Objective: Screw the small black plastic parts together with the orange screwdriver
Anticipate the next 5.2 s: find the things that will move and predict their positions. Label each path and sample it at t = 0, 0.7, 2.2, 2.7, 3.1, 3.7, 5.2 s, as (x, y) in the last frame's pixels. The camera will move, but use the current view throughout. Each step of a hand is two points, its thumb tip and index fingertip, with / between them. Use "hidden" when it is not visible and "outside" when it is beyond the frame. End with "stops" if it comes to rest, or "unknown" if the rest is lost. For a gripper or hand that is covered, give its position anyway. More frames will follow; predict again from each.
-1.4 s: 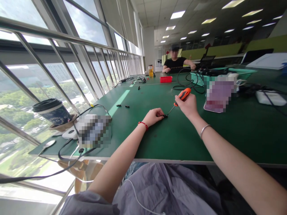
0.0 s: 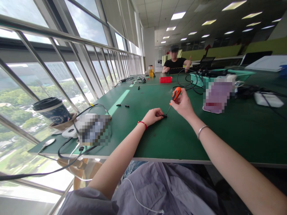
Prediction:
right hand: (171, 102)/(174, 95) (169, 102)/(172, 95) (168, 102)/(170, 97) (167, 102)/(169, 96) (168, 102)/(170, 102) (168, 100)/(171, 99) (168, 102)/(170, 99)

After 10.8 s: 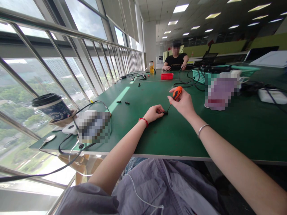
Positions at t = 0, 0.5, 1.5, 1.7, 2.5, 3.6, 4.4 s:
right hand: (168, 98)/(171, 94) (169, 98)/(171, 94) (168, 98)/(170, 92) (169, 97)/(171, 94) (171, 97)/(171, 99) (168, 100)/(170, 100) (168, 101)/(170, 91)

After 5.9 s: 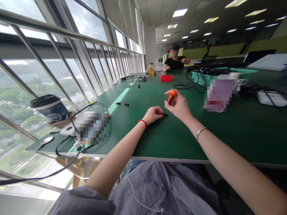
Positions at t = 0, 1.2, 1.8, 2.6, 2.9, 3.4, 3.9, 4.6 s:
orange and black screwdriver: (171, 99) (173, 101) (175, 102) (170, 99) (174, 101) (172, 101) (174, 100) (169, 113)
right hand: (165, 104)/(166, 96) (165, 103)/(167, 94) (163, 103)/(166, 98) (164, 104)/(166, 97) (165, 102)/(168, 98) (164, 103)/(166, 99) (167, 102)/(168, 105) (167, 115)/(165, 113)

